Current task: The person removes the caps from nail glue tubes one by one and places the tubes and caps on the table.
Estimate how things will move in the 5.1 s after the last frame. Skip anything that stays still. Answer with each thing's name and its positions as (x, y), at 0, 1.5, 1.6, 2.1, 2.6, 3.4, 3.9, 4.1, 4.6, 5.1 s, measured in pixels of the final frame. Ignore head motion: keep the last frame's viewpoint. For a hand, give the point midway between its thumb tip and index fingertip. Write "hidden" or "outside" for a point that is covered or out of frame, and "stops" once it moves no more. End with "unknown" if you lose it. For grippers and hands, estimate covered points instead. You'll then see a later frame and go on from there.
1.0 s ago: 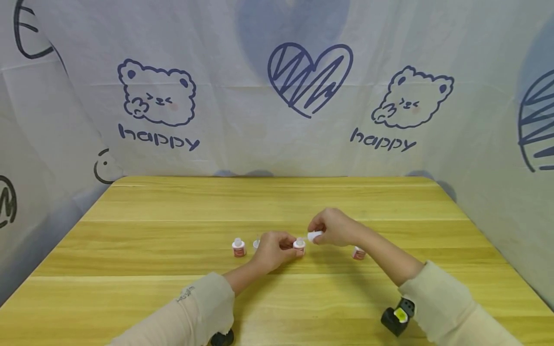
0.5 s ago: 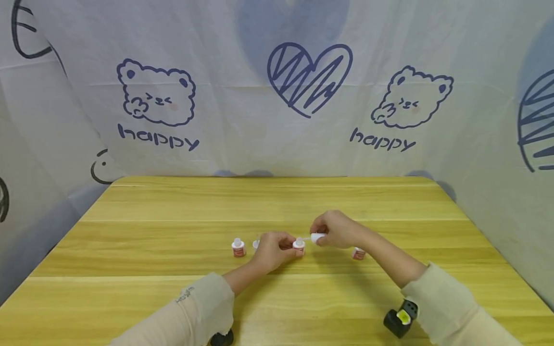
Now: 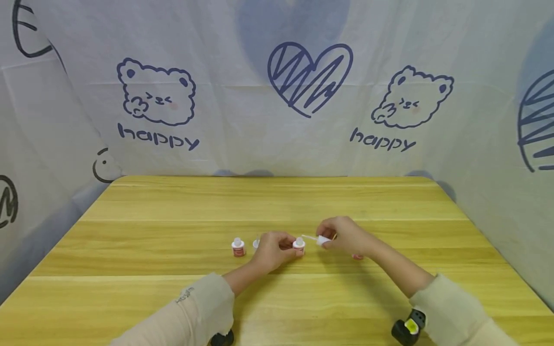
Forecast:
left hand: (299, 244) (299, 244) (299, 244) (298, 244) (297, 244) (307, 229) (320, 225) (326, 225) (342, 232) (350, 242)
right hand: (315, 238) (312, 243) (313, 243) (312, 243) (315, 241) (336, 221) (350, 225) (352, 228) (355, 231) (356, 234)

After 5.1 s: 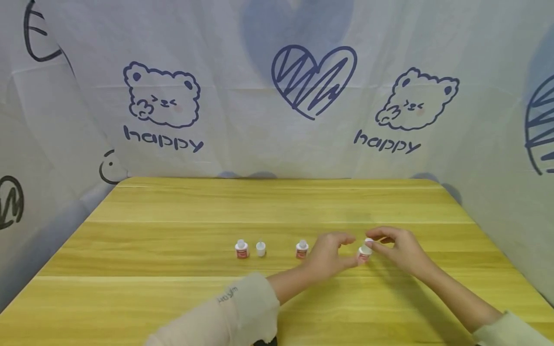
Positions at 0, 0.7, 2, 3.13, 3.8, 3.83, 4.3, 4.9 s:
left hand: (353, 245) (358, 256) (360, 249) stops

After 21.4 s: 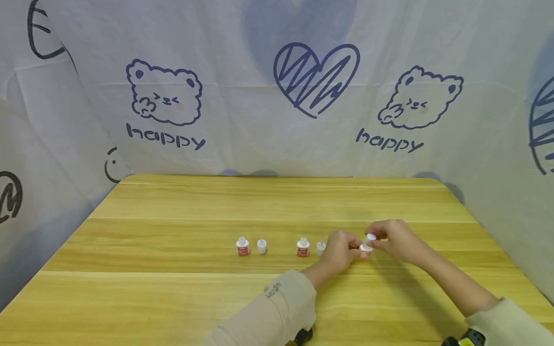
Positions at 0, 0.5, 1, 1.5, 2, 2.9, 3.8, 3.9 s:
white glue cap with brush: (370, 238) (372, 239) (373, 238) (374, 236) (377, 235) (385, 244) (390, 248) (390, 248)
right hand: (359, 237) (361, 238) (363, 238) (362, 234) (366, 234) (374, 241) (378, 245) (377, 246)

